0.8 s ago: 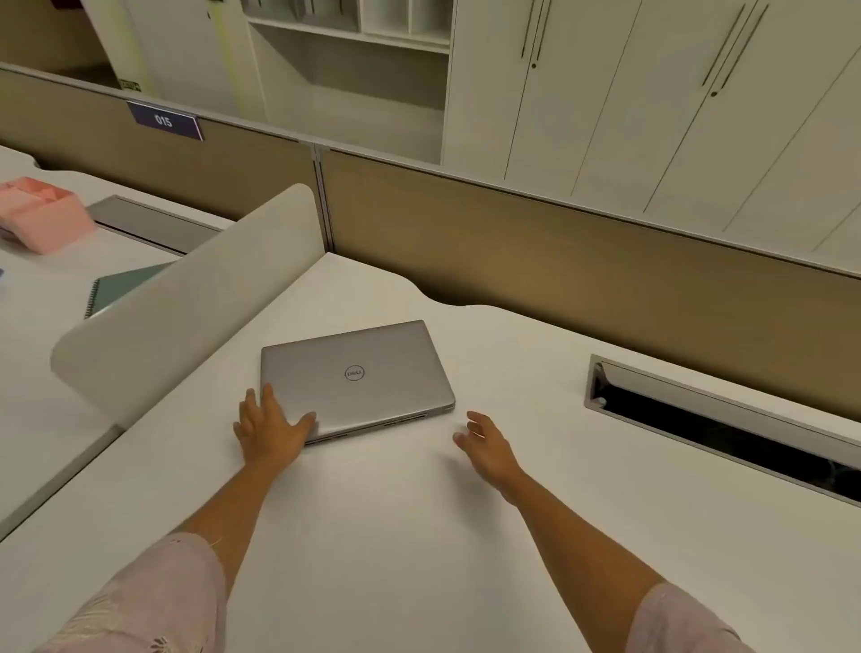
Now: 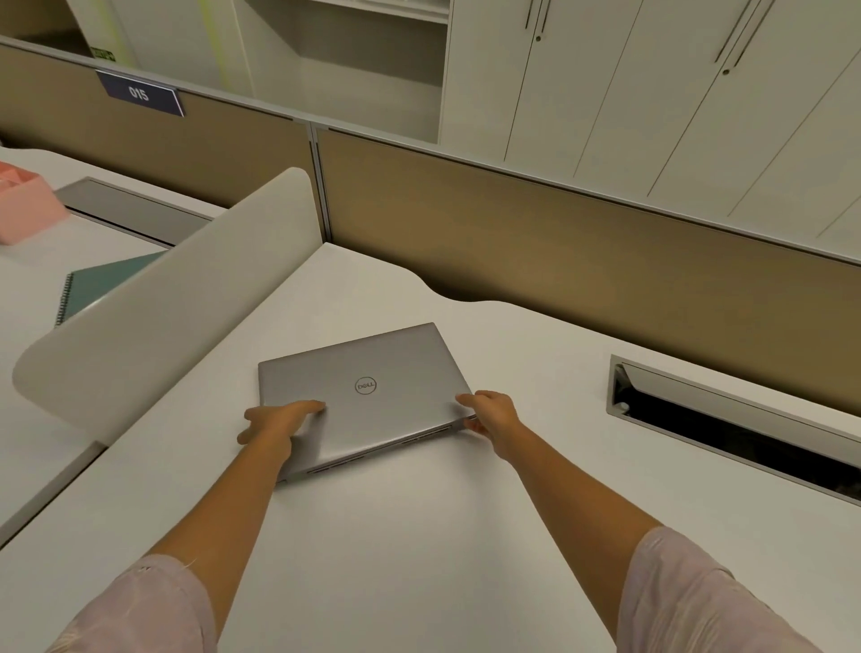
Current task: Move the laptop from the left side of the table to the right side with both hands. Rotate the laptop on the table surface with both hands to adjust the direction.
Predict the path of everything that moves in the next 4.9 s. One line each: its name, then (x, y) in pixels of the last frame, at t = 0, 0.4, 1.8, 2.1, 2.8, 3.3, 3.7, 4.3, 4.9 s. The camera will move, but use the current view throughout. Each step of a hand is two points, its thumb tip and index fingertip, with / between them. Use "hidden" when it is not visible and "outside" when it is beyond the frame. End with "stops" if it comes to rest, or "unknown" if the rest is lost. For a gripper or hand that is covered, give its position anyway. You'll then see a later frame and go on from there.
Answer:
silver Dell laptop: (366, 388) (391, 422) (628, 607) (630, 622) (628, 624) (629, 627) (625, 624) (626, 617) (622, 627)
left hand: (326, 405)/(259, 419) (347, 434)/(286, 456) (574, 543)/(514, 492) (569, 554)/(513, 502) (558, 578)/(519, 512) outside/(475, 630) (555, 596)/(520, 615) (577, 514)/(527, 503) (631, 514)/(584, 516)
right hand: (456, 401)/(467, 406) (486, 451)/(486, 446) outside outside outside (722, 648)/(738, 604) (716, 648)/(725, 609) outside outside

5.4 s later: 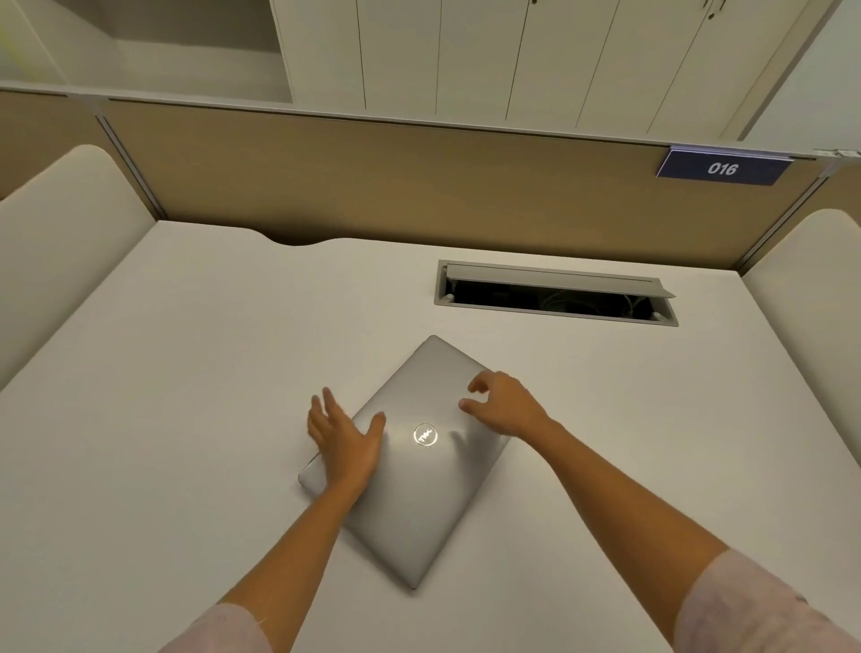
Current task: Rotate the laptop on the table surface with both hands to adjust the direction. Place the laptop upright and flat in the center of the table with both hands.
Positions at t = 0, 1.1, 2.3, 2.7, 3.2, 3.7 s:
silver Dell laptop: (425, 436) (427, 448) (463, 429) stops
left hand: (379, 415)/(324, 392) (338, 434)/(322, 486) (407, 358)/(385, 368) (433, 488)/(424, 427) (421, 495)/(419, 436) (422, 492)/(417, 431)
right hand: (460, 401)/(469, 390) (479, 419)/(507, 393) (527, 461)/(567, 458) (497, 510)/(502, 457) (503, 504)/(502, 451) (503, 498)/(502, 446)

